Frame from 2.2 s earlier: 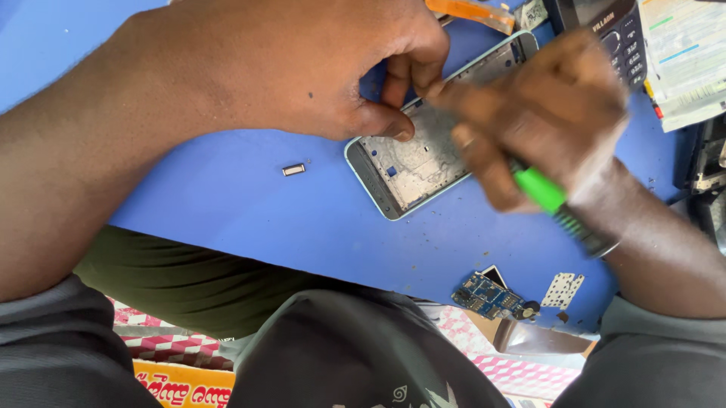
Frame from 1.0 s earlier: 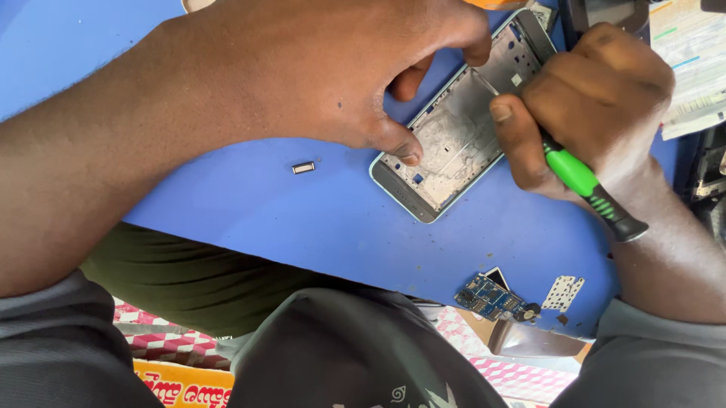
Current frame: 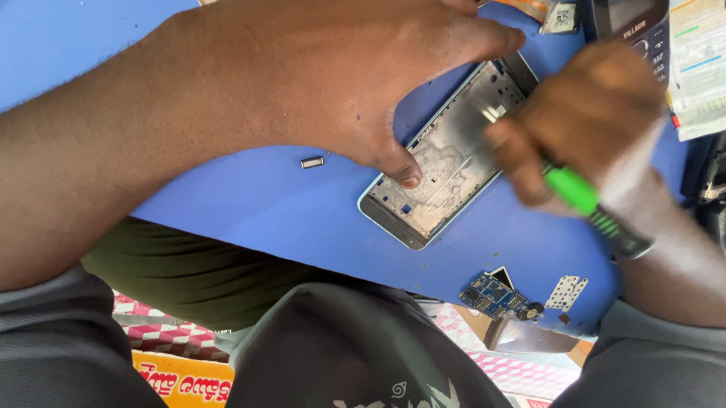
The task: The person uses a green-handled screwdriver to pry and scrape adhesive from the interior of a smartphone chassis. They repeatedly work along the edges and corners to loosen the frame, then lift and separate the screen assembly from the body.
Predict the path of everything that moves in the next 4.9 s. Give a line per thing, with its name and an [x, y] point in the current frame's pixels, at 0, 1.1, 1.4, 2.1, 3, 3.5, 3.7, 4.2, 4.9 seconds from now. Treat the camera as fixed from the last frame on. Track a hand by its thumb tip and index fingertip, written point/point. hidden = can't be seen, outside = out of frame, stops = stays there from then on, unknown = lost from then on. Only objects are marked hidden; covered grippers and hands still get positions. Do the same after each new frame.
green-handled screwdriver: [572, 189] [533, 218] [547, 198] [524, 215] [537, 201] [543, 197] [541, 197] [547, 198] [557, 194]
light blue smartphone chassis: [449, 147] [455, 139] [453, 135] [451, 136] [454, 133] [454, 131] [456, 130] stops
left hand: [397, 175]/[502, 42] [399, 175]/[493, 49] [410, 175]/[500, 40] [407, 167]/[487, 39] [404, 168]/[488, 39] [408, 163]/[501, 24] [408, 165]/[512, 14] [410, 169]/[501, 25] [410, 167]/[499, 26]
right hand: [499, 129]/[531, 136] [454, 158]/[496, 171] [452, 157]/[483, 155] [449, 161]/[482, 162] [447, 147]/[476, 159] [453, 143]/[478, 156] [453, 145]/[482, 158] [453, 154]/[480, 162] [457, 149]/[487, 159]

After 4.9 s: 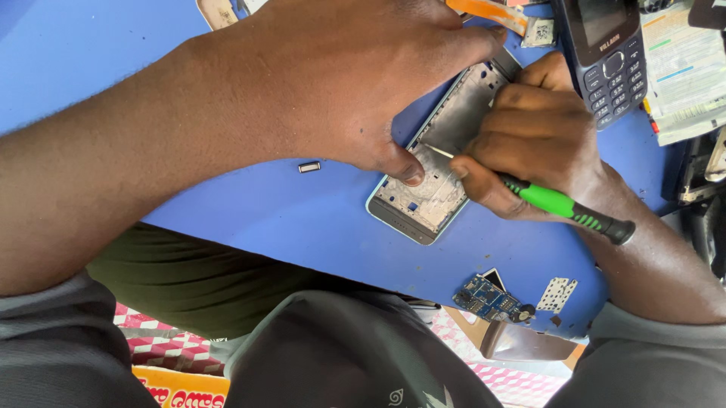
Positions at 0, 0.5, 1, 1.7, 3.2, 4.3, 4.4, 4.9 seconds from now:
green-handled screwdriver: [547, 199] [544, 206] [548, 201] [550, 196] [553, 200] [558, 194] [568, 184] [559, 197]
left hand: [404, 175]/[486, 40] [408, 181]/[497, 33] [405, 182]/[490, 42] [408, 179]/[493, 25] [412, 172]/[499, 25] [411, 176]/[483, 42] [410, 176]/[485, 42] [410, 170]/[476, 42]
right hand: [449, 157]/[478, 166] [449, 169]/[478, 173] [450, 166]/[473, 168] [455, 151]/[483, 163] [467, 144]/[496, 156] [471, 146]/[504, 161] [472, 123]/[502, 140] [473, 144]/[508, 155]

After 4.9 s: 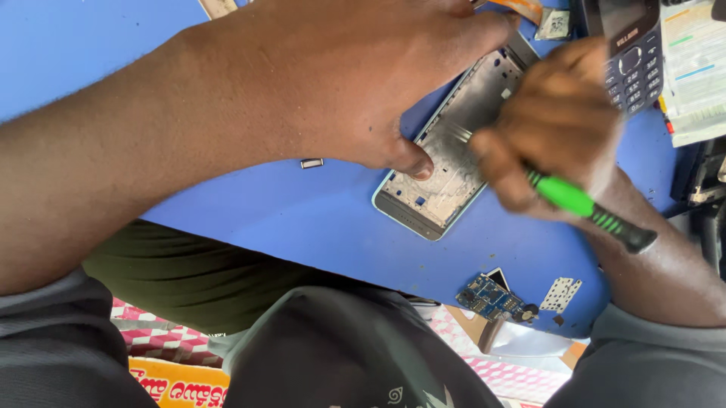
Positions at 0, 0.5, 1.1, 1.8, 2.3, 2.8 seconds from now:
green-handled screwdriver: [564, 195] [564, 195] [553, 185] [521, 234] [539, 224] [541, 219]
light blue smartphone chassis: [462, 133] [460, 135] [454, 131] [469, 132] [479, 122] [479, 121]
left hand: [413, 165]/[484, 34] [412, 169]/[495, 33] [345, 184]/[495, 16] [367, 200]/[499, 20] [372, 188]/outside [376, 191]/[498, 1]
right hand: [478, 140]/[513, 152] [474, 137]/[504, 145] [466, 124]/[495, 126] [437, 172]/[475, 177] [447, 165]/[476, 168] [448, 167]/[476, 169]

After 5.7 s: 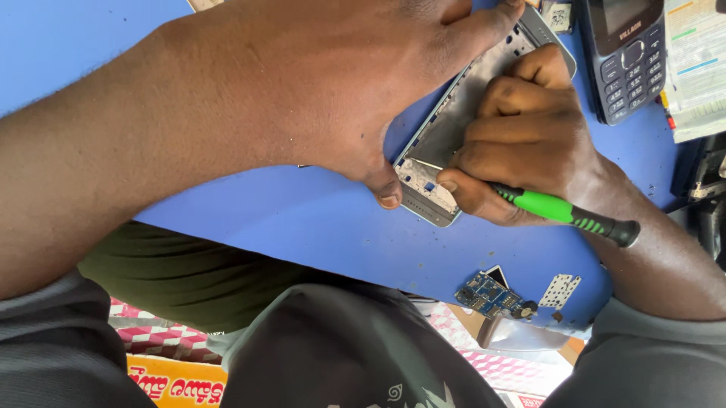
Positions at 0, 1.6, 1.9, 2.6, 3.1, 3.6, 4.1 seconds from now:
green-handled screwdriver: [543, 206] [540, 194] [544, 189] [547, 190] [545, 192] [553, 184] [550, 189]
right hand: [437, 173]/[473, 173] [436, 165]/[471, 166] [440, 162]/[470, 161] [440, 159]/[476, 164] [438, 164]/[476, 165] [442, 156]/[475, 159] [447, 154]/[481, 158]

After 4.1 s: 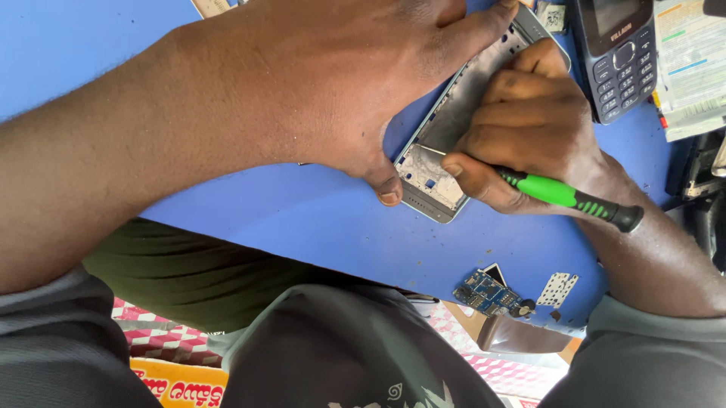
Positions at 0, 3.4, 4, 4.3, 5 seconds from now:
green-handled screwdriver: [547, 190] [549, 193] [534, 204] [535, 209] [572, 193]
right hand: [445, 157]/[479, 160] [438, 177]/[472, 171] [435, 193]/[471, 185] [429, 188]/[474, 185] [467, 196]/[522, 192]

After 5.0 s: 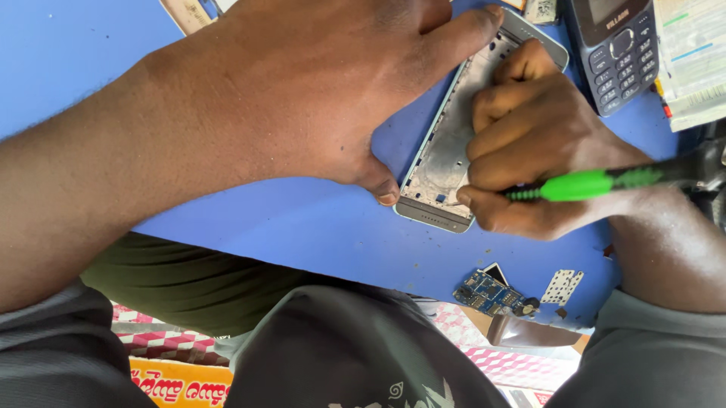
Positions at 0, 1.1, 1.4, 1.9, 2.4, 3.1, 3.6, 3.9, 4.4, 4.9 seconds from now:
green-handled screwdriver: [576, 186] [341, 54] [312, 45] [315, 54] [412, 57] [651, 24] [600, 150] [582, 195] [552, 234] [530, 204]
light blue smartphone chassis: [471, 119] [479, 159] [479, 159] [479, 159] [479, 159] [479, 159] [468, 120] [463, 131] [453, 154] [460, 153]
left hand: [372, 194]/[479, 14] [409, 316]/[405, 314] [392, 328]/[390, 325] [379, 323]/[384, 320] [402, 327]/[418, 323] [392, 150]/[399, 116] [430, 132]/[501, 31] [412, 161]/[491, 42] [381, 201]/[471, 83] [383, 202]/[470, 75]
right hand: [468, 192]/[525, 187] [273, 61]/[312, 46] [246, 53]/[296, 37] [254, 65]/[299, 49] [337, 4]/outside outside unknown

